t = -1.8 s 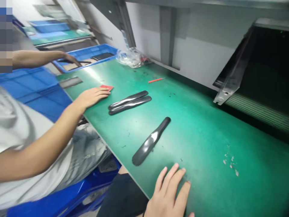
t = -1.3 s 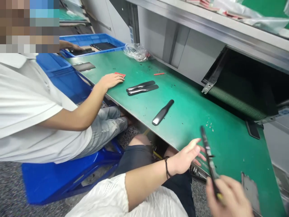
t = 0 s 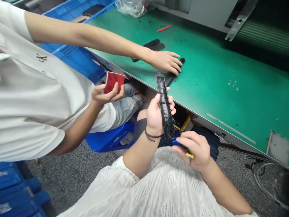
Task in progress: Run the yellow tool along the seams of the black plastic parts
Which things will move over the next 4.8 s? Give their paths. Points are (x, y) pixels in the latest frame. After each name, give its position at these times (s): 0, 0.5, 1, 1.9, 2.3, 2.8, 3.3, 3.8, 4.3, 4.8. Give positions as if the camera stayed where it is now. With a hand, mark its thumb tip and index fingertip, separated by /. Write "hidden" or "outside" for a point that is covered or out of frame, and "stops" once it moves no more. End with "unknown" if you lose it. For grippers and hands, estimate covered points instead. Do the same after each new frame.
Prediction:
yellow utility knife: (189, 155) (236, 124) (218, 130) (206, 129) (215, 124) (227, 117) (216, 124) (207, 131) (207, 136) (201, 143)
long black plastic shell: (165, 107) (193, 135) (177, 132) (177, 127) (184, 137) (186, 138) (187, 133) (187, 127) (186, 124) (179, 114)
left hand: (161, 93)/(171, 88) (196, 132)/(201, 137) (182, 123)/(193, 125) (181, 107)/(187, 106) (192, 118)/(199, 118) (194, 121)/(202, 121) (193, 114)/(200, 114) (191, 106)/(195, 115) (189, 103)/(194, 108) (177, 91)/(184, 95)
right hand: (177, 147)/(179, 141) (216, 116)/(216, 120) (210, 123)/(211, 117) (204, 132)/(200, 132) (201, 125)/(209, 116) (196, 124)/(212, 121) (191, 127)/(202, 125) (182, 139)/(194, 135) (183, 140)/(194, 140) (174, 151)/(188, 146)

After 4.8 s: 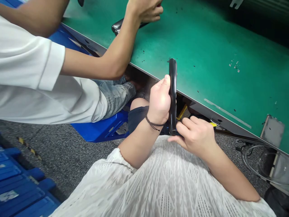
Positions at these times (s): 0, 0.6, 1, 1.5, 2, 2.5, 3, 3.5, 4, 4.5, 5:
yellow utility knife: (196, 128) (186, 119) (176, 120) (183, 122) (187, 116) (188, 126) (196, 122) (195, 116) (207, 115) (208, 113) (199, 118)
long black plastic shell: (173, 98) (160, 95) (155, 99) (170, 123) (166, 117) (171, 126) (171, 126) (171, 122) (181, 121) (176, 129) (175, 122)
left hand: (169, 68)/(178, 75) (148, 71)/(160, 74) (143, 80)/(153, 81) (168, 114)/(170, 121) (163, 107)/(166, 117) (171, 115)/(169, 123) (170, 115)/(169, 124) (175, 112)/(175, 121) (180, 116)/(178, 126) (182, 109)/(183, 122) (176, 95)/(176, 112)
right hand: (167, 138)/(182, 132) (184, 121)/(182, 114) (168, 129)/(170, 113) (171, 125)/(175, 123) (188, 119)/(188, 105) (170, 140)/(177, 126) (167, 134)/(182, 131) (186, 119)/(186, 115) (181, 117)/(193, 119) (181, 116)/(192, 119) (171, 125)/(183, 122)

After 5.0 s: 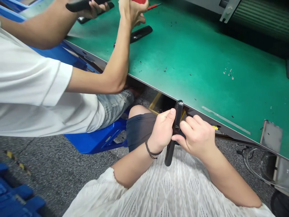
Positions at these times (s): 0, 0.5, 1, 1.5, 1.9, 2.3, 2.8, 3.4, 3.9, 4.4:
yellow utility knife: (199, 128) (196, 131) (193, 139) (193, 136) (182, 129) (187, 137) (185, 130) (195, 134) (195, 131) (203, 131)
long black plastic shell: (174, 133) (174, 124) (163, 111) (154, 110) (154, 111) (169, 117) (166, 124) (166, 125) (165, 126) (163, 126)
left hand: (174, 106)/(174, 122) (169, 96)/(173, 115) (150, 80)/(163, 100) (136, 91)/(147, 98) (136, 92)/(146, 102) (165, 107)/(160, 100) (177, 123)/(171, 129) (178, 121)/(169, 130) (178, 115)/(169, 129) (178, 116)/(169, 128)
right hand: (170, 136)/(183, 131) (169, 139)/(181, 137) (163, 152)/(177, 144) (168, 141)/(178, 137) (174, 133)/(176, 116) (175, 133)/(177, 134) (187, 136)/(183, 134) (175, 142)/(188, 142) (184, 135)/(185, 135) (175, 136)/(191, 136)

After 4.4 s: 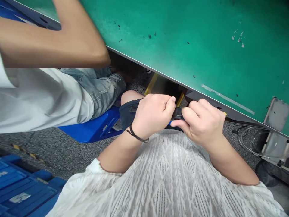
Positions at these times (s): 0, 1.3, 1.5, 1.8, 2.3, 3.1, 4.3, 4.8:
yellow utility knife: (203, 115) (210, 108) (219, 107) (200, 109) (245, 87) outside (217, 110) (186, 121)
long black plastic shell: (156, 111) (167, 128) (168, 127) (170, 124) (167, 67) outside outside outside
long black plastic shell: hidden hidden hidden hidden hidden outside (191, 113) (136, 86)
left hand: (173, 98)/(162, 113) (185, 107)/(176, 121) (184, 105)/(175, 120) (185, 104)/(177, 118) (178, 54)/(172, 37) outside (192, 91)/(202, 107) (119, 65)/(138, 57)
right hand: (169, 122)/(188, 121) (180, 115)/(198, 115) (178, 115)/(198, 117) (184, 110)/(195, 115) (235, 85)/(238, 89) outside (197, 106)/(193, 109) (168, 115)/(170, 103)

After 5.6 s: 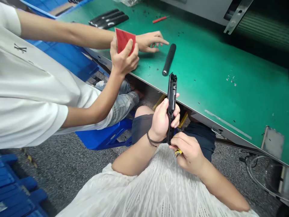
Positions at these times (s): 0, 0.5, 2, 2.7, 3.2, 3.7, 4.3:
yellow utility knife: (179, 152) (199, 122) (231, 112) (233, 114) (216, 120) (208, 129) (200, 139)
long black plastic shell: (171, 108) (170, 113) (189, 129) (190, 130) (188, 126) (185, 120) (180, 111)
left hand: (168, 96)/(180, 94) (177, 106)/(172, 107) (188, 119)/(192, 122) (189, 119)/(194, 122) (187, 113)/(193, 118) (182, 107)/(187, 116) (177, 98)/(182, 110)
right hand: (176, 146)/(172, 151) (193, 122)/(193, 114) (200, 118)/(214, 115) (203, 115)/(215, 119) (188, 125)/(199, 125) (178, 135)/(190, 131) (174, 146)/(185, 144)

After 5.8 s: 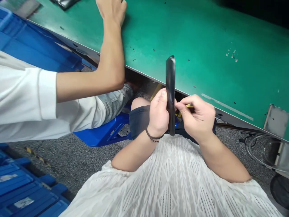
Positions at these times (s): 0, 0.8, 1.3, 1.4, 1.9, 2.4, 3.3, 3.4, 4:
yellow utility knife: (188, 106) (192, 134) (189, 128) (186, 129) (205, 122) (205, 118) (225, 116) (222, 114) (206, 117)
long black plastic shell: (171, 96) (167, 108) (173, 125) (174, 127) (176, 126) (180, 121) (185, 127) (185, 129) (185, 125)
left hand: (163, 86)/(173, 94) (164, 105)/(161, 98) (176, 118)/(173, 125) (177, 119)/(174, 125) (177, 115)/(174, 124) (184, 112)/(182, 123) (189, 115)/(189, 123) (189, 113)/(189, 121) (187, 116)/(187, 126)
right hand: (178, 104)/(182, 109) (175, 133)/(179, 132) (185, 136)/(183, 129) (178, 142)/(182, 131) (174, 136)/(189, 134) (192, 119)/(196, 122) (188, 117)/(203, 122) (191, 116)/(202, 123) (196, 120)/(197, 121)

